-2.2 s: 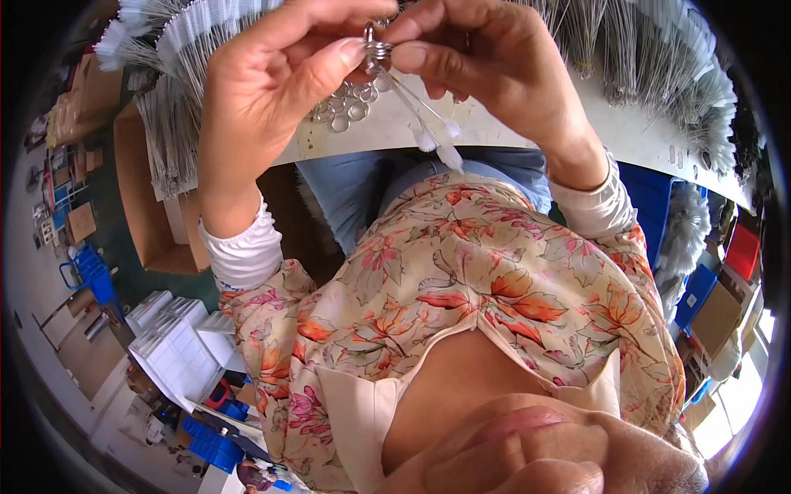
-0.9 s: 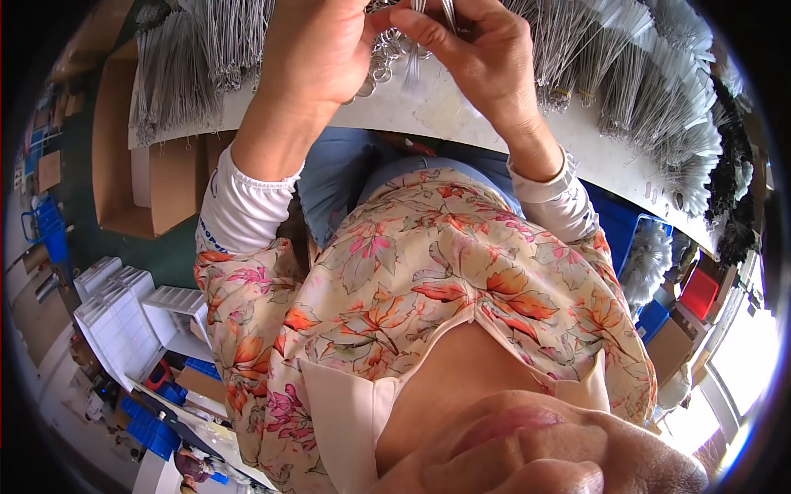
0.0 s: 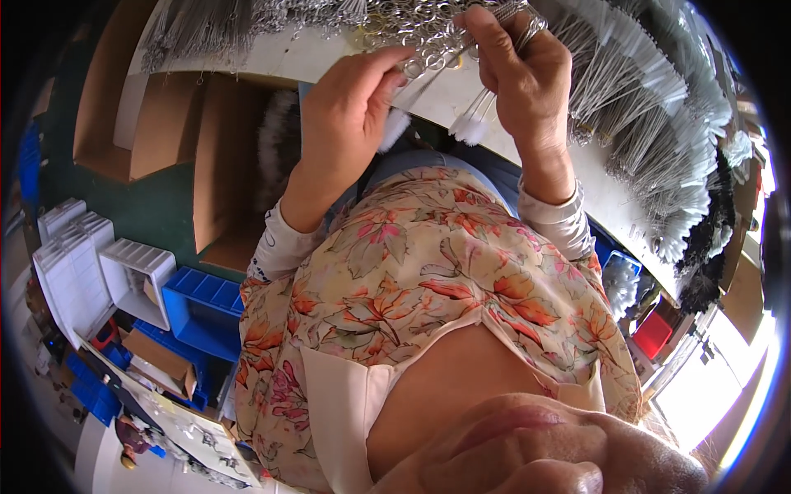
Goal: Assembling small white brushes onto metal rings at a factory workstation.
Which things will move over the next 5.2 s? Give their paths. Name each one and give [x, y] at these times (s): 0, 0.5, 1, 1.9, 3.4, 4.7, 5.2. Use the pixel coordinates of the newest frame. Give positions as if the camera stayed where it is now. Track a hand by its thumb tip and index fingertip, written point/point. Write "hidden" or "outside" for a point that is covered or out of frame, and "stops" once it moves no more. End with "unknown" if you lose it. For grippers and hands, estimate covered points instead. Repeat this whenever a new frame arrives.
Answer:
white brush set on a metal ring: [460, 77] [394, 91] [346, 99] [253, 223] hidden hidden hidden
left hand: [396, 75]/[406, 55] [351, 88]/[363, 73] [332, 104]/[339, 93] [295, 217]/[286, 212] unknown
right hand: [478, 11]/[480, 58] [387, 37]/[396, 50] [337, 56]/[342, 66] [388, 100]/[372, 87] outside [666, 82]/[667, 77] unknown

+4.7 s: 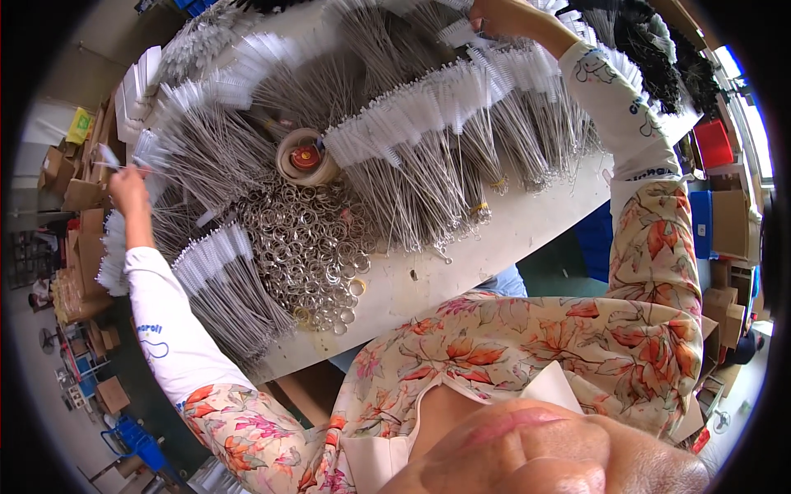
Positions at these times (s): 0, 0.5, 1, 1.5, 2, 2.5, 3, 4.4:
bunch of white wire brushes: [114, 163] [115, 180] [256, 308] [261, 300] [305, 283] [534, 212] [482, 300] [439, 281]
left hand: [133, 164]/[135, 169] [128, 199]/[133, 184] [267, 326]/[281, 315] [261, 317]/[273, 302] [311, 268]/[307, 267] [442, 300]/[439, 290] [439, 325]/[428, 317] [365, 335]/[354, 318]
right hand: [480, 36]/[475, 27] outside [352, 30]/[351, 17] outside [351, 248]/[326, 241] [488, 249]/[485, 245] [443, 324]/[445, 327] [388, 337]/[384, 339]

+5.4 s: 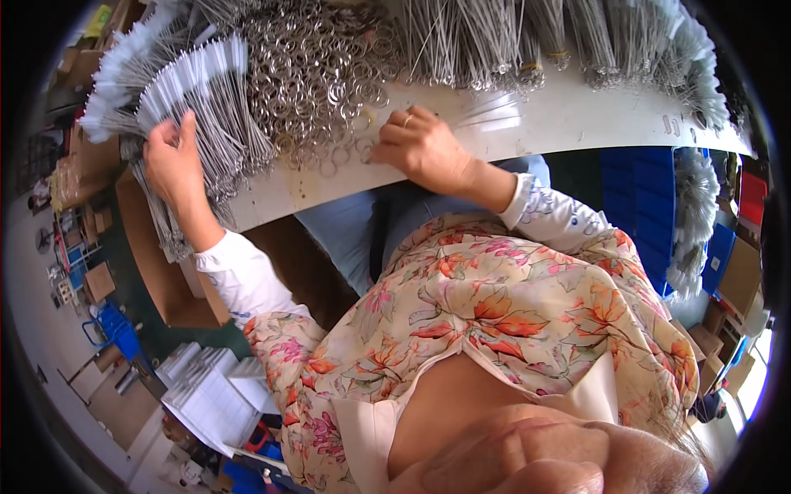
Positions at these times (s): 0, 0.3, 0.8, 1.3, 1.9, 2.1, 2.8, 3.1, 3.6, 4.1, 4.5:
bunch of white wire brushes: hidden [427, 46] outside hidden hidden hidden hidden outside [452, 154] [413, 146] [527, 154]
thin wire brushes: hidden hidden hidden hidden [123, 206] [114, 222] [132, 225] hidden hidden hidden hidden
left hand: [188, 115]/[172, 124] [195, 112]/[188, 114] [107, 162]/[113, 151] [176, 185]/[180, 192] [136, 200]/[133, 196] [122, 217]/[118, 210] [136, 223]/[143, 205] [313, 86]/[314, 46] [472, 115]/[472, 95] [457, 212]/[419, 77] [403, 163]/[384, 141]
right hand: [392, 153]/[381, 152] [444, 26]/[443, 16] outside [667, 45]/[655, 28] [651, 14]/[656, 16] unknown

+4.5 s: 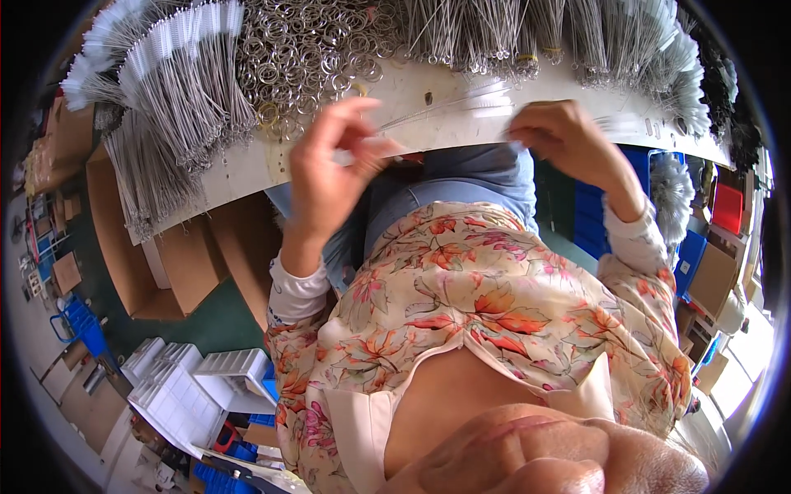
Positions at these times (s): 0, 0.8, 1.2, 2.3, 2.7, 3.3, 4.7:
bunch of white wire brushes: [445, 109] [383, 156] [392, 166] [358, 170] [369, 174] [257, 255] hidden
metal split ring: hidden [383, 152] [392, 156] [363, 145] [329, 165] [218, 239] hidden
bunch of white wire brushes: [517, 138] [451, 156] [420, 166] [386, 148] [357, 188] [245, 279] hidden
left hand: [395, 137]/[376, 114] [371, 154]/[384, 136] [383, 166]/[394, 137] [359, 144]/[363, 136] [313, 170]/[330, 159] [189, 261]/[203, 245] [149, 7]/[140, 14]
right hand: [522, 133]/[515, 130] [421, 169]/[410, 163] [426, 161]/[415, 167] [398, 148]/[389, 142] [357, 167]/[351, 161] [301, 210]/[289, 198] outside

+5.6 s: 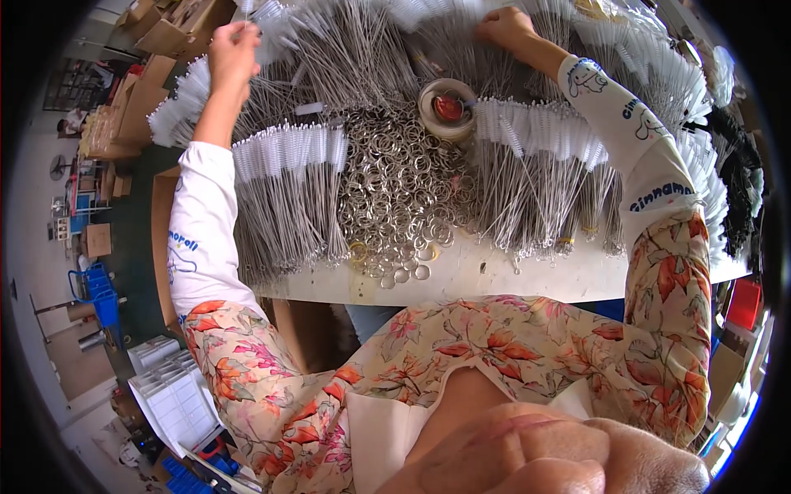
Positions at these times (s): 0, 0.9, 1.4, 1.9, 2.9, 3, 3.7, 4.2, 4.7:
bunch of white wire brushes: [246, 17] [245, 91] [278, 236] [286, 224] [500, 208] [506, 213] [587, 252] [505, 259] [491, 278]
metal split ring: hidden hidden hidden hidden hidden hidden [446, 219] [411, 208] [426, 252]
left hand: [256, 26]/[252, 28] [248, 122]/[263, 108] [284, 256]/[309, 246] [294, 247]/[315, 243] [473, 279]/[480, 271] [467, 287]/[472, 278] [447, 240]/[447, 233] [414, 220]/[414, 217] [420, 272]/[422, 265]
right hand: [480, 24]/[486, 28] [642, 67]/[643, 63] [582, 22]/[582, 20] outside [511, 225]/[494, 227] [508, 252]/[501, 257] [518, 272]/[520, 267] [466, 264]/[463, 254] [440, 315]/[435, 308]

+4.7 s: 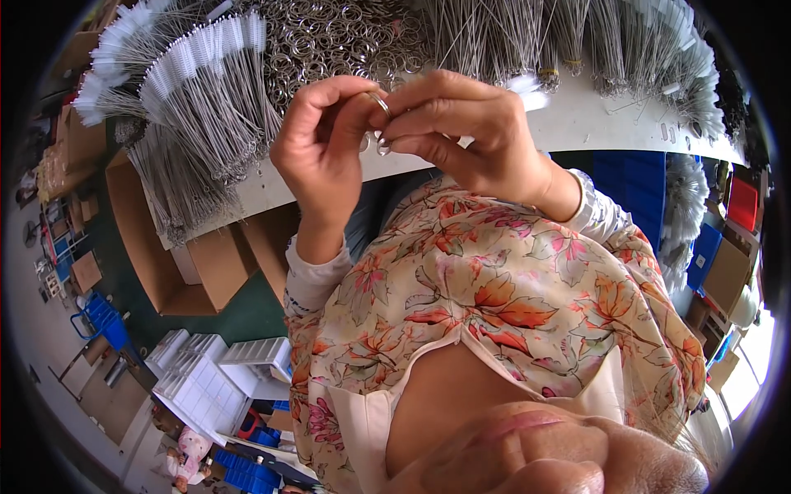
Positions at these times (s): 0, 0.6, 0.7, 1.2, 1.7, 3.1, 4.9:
bunch of white wire brushes: [470, 111] [409, 113] [393, 107] [383, 112] [382, 110] [462, 122] [462, 122]
metal split ring: [379, 104] [365, 121] [369, 115] [370, 114] [373, 110] [393, 150] [393, 150]
left hand: [362, 95]/[362, 82] [365, 134]/[349, 98] [370, 128]/[349, 93] [370, 121]/[354, 90] [376, 127]/[354, 86] [243, 77]/[234, 81] [165, 170]/[168, 174]
right hand: [406, 146]/[395, 133] [411, 127]/[400, 117] [401, 115]/[390, 118] [392, 114]/[385, 121] [394, 114]/[388, 118] [455, 57]/[448, 43] [652, 95]/[650, 99]

